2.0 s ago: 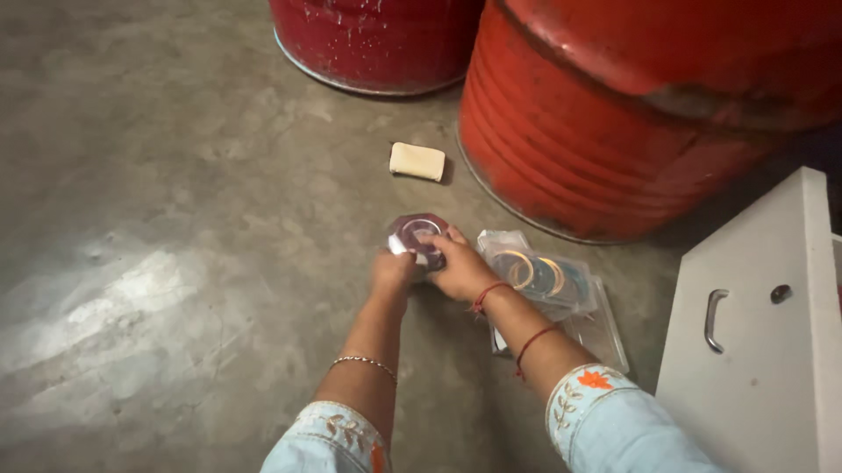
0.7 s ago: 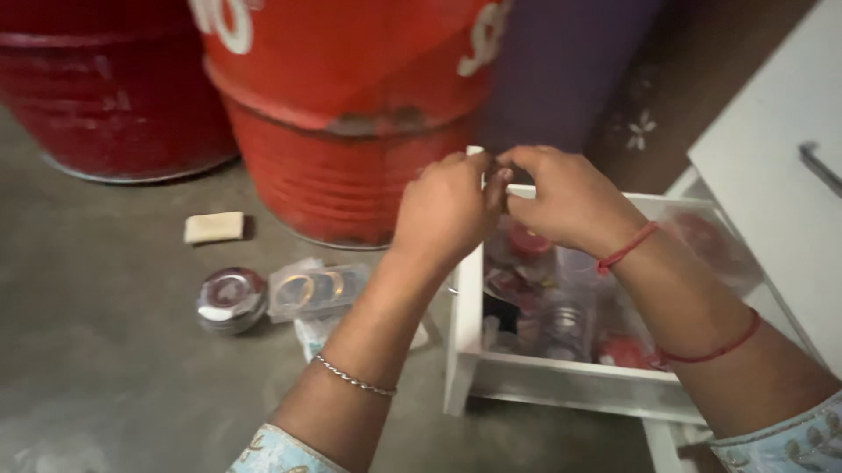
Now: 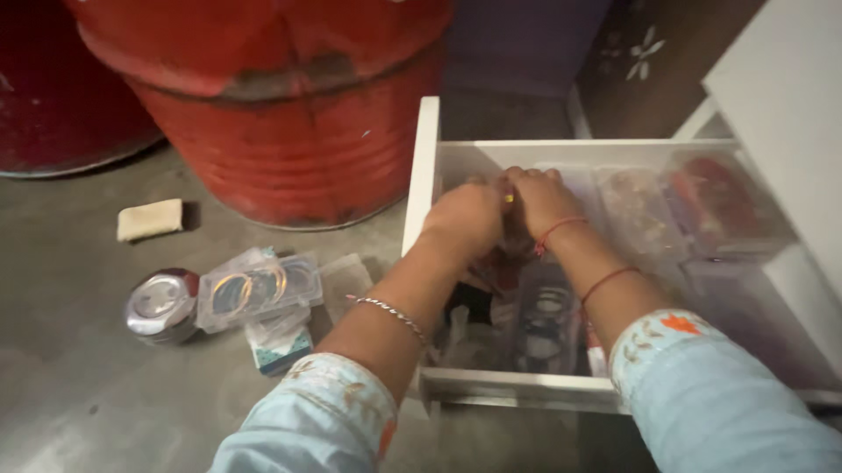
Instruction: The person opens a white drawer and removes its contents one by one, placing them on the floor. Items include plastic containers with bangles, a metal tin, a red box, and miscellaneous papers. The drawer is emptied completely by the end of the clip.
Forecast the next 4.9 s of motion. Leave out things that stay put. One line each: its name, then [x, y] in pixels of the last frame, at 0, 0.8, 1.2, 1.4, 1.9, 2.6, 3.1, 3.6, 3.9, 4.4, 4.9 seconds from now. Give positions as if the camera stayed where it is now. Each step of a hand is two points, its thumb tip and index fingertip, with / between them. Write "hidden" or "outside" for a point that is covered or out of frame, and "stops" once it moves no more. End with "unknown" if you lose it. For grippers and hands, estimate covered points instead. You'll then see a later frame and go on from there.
round pink container: [474, 193] [495, 160] [484, 155] [486, 161] [443, 142] [95, 171] [84, 298] [72, 343] [35, 361] outside outside
small round clear container: hidden hidden hidden hidden [479, 192] [219, 155] [138, 264] [80, 308] [90, 330] [94, 336] [99, 343]
left hand: [491, 215]/[494, 193] [498, 158]/[476, 125] [467, 150]/[475, 115] [463, 144]/[477, 127] [403, 115]/[438, 136] [106, 145]/[144, 156] [96, 285]/[96, 287] [84, 335]/[75, 346] [67, 351]/[50, 359] [75, 283]/[72, 279] [350, 180]/[347, 178]
right hand: [513, 211]/[506, 184] [511, 186]/[500, 135] [457, 216]/[457, 190] [451, 214]/[460, 180] [472, 175]/[465, 176] [213, 159]/[234, 135] [138, 295]/[161, 258] [96, 334]/[90, 299] [105, 354]/[104, 317] [100, 277]/[95, 265] [381, 183]/[385, 169]

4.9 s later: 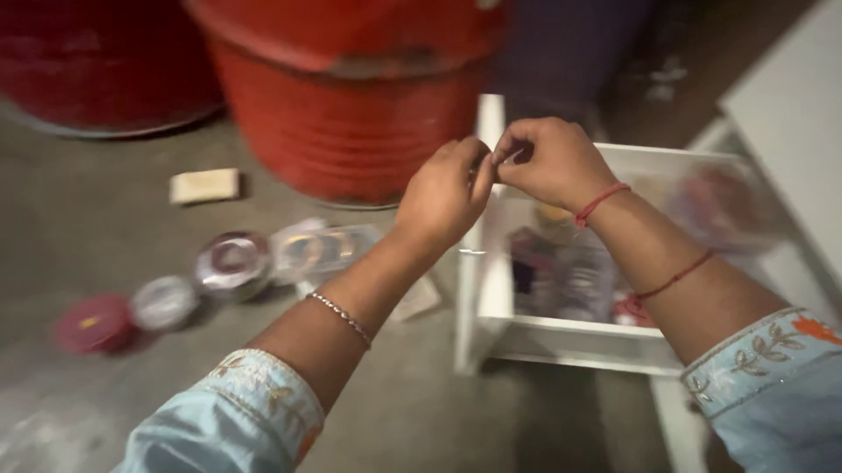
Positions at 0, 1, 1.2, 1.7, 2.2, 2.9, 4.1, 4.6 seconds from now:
clear box of lavender bangles: hidden [592, 208] [603, 207] [616, 190] [480, 116] [173, 243] [175, 275] [175, 275]
clear box of gold bangles: hidden [678, 200] [674, 200] [678, 185] [528, 95] [227, 223] [226, 251] [226, 251]
left hand: [490, 163]/[480, 162] [582, 222]/[574, 237] [595, 221]/[581, 234] [617, 205]/[602, 217] [481, 138]/[479, 160] [165, 259]/[178, 277] [290, 183]/[288, 172] [630, 195]/[626, 173]
right hand: [503, 170]/[502, 160] [645, 228]/[667, 210] [642, 233]/[684, 209] [655, 203]/[691, 181] [512, 140]/[560, 91] [202, 267]/[227, 209] [311, 188]/[308, 169] [633, 198]/[669, 176]

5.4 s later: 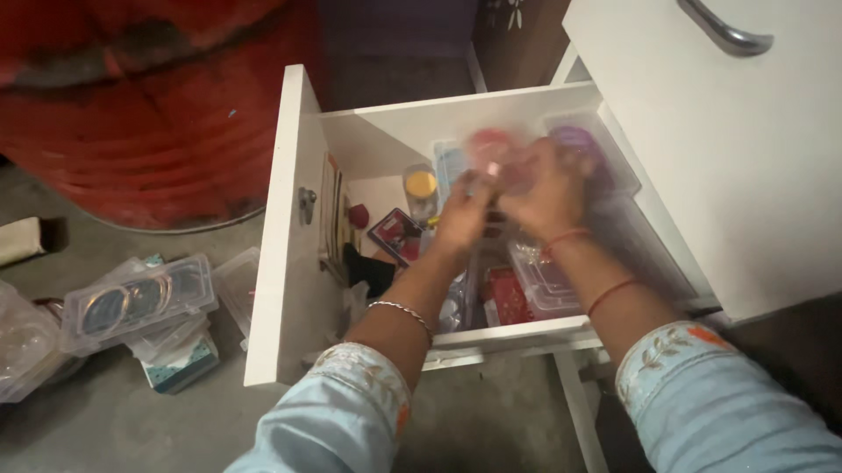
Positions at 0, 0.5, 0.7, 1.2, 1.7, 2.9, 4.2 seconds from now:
clear box of red bangles: [503, 160] [466, 181] [466, 178] [405, 133] outside hidden [5, 371]
clear box of purple bangles: [588, 154] [581, 151] [573, 154] [460, 120] [68, 89] outside outside
clear box of dark bangles: [457, 302] [457, 302] [457, 302] [457, 302] hidden hidden [441, 280]
left hand: [493, 183]/[473, 176] [474, 203]/[438, 175] [470, 206]/[437, 177] [428, 179]/[393, 142] [37, 140]/[48, 125] outside [455, 273]/[441, 262]
right hand: [497, 192]/[528, 154] [569, 190]/[607, 154] [551, 189]/[598, 150] [455, 168]/[493, 123] [120, 185]/[108, 99] outside [452, 258]/[469, 231]

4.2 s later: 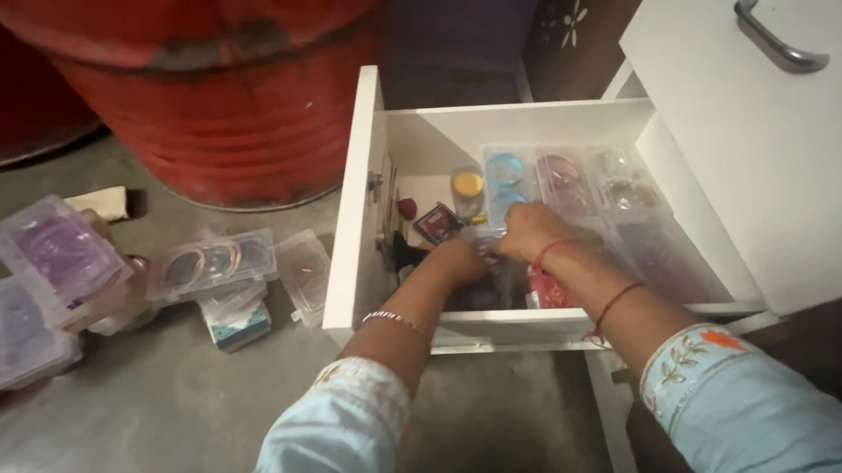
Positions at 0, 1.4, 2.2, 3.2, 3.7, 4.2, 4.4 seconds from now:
clear box of dark bangles: [484, 267] [557, 222] [503, 129] [149, 219] [166, 233] [162, 246] [162, 246]
clear box with pale gold bangles: hidden [560, 265] [507, 200] [176, 285] [182, 296] [175, 308] [172, 314]
left hand: [491, 264]/[477, 254] [560, 221]/[558, 227] [500, 131]/[481, 138] [156, 237]/[169, 233] [145, 252]/[138, 239] [188, 181]/[188, 164] [327, 172]/[334, 158]
right hand: [494, 248]/[510, 224] [548, 201]/[567, 219] [496, 127]/[499, 139] [147, 238]/[156, 215] [192, 234]/[192, 200] [203, 159]/[208, 145] [342, 160]/[363, 162]

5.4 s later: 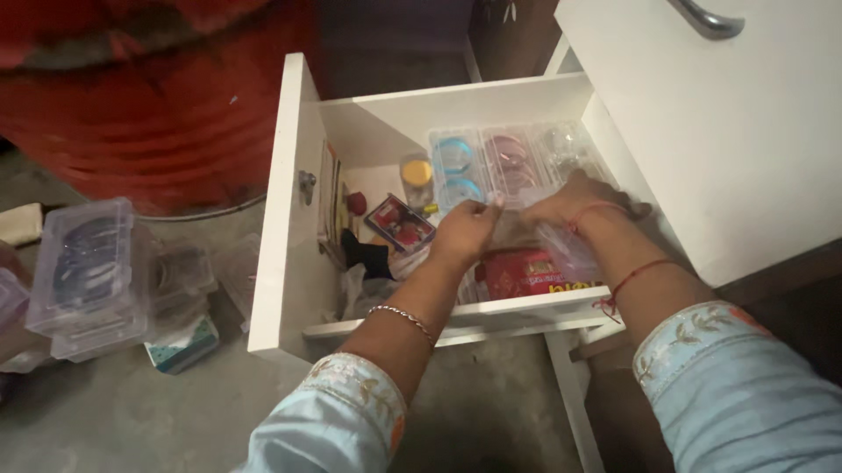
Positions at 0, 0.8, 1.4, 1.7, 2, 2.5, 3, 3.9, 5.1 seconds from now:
translucent pale lilac box: [559, 230] [464, 182] [457, 186] [455, 190] [449, 193] [442, 195] [410, 122] outside hidden
clear box of turquoise bangles: [457, 168] [433, 166] [414, 165] [416, 164] [413, 168] [408, 168] hidden hidden hidden
clear box of dusty pink bangles: [513, 163] [513, 163] [513, 163] [513, 163] [506, 168] [488, 151] [463, 139] outside outside
left hand: [502, 204]/[486, 214] [451, 180]/[430, 177] [446, 178]/[439, 204] [446, 180]/[437, 202] [440, 182]/[429, 202] [427, 178]/[421, 194] [409, 134]/[429, 144] outside outside
right hand: [527, 224]/[576, 184] [474, 187]/[470, 166] [475, 176]/[473, 175] [499, 194]/[537, 178] [487, 199]/[530, 194] [516, 167]/[520, 159] [469, 152]/[441, 140] outside outside

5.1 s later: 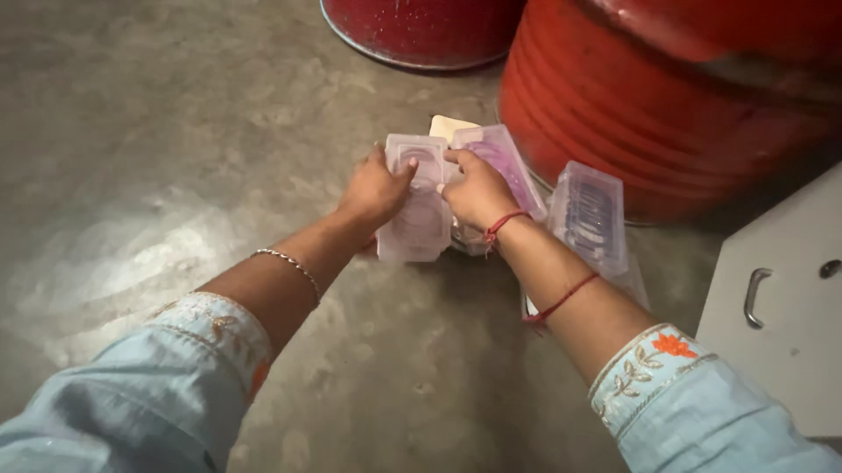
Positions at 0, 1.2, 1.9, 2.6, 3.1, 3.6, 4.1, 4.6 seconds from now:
clear box of dusty pink bangles: [416, 194] [512, 216] hidden hidden hidden hidden hidden hidden
clear box of silver bangles: outside outside outside outside [840, 356] outside [835, 363] hidden
left hand: [415, 164]/[382, 151] outside outside outside outside outside outside outside
right hand: [439, 191]/[445, 156] outside outside outside outside outside outside outside

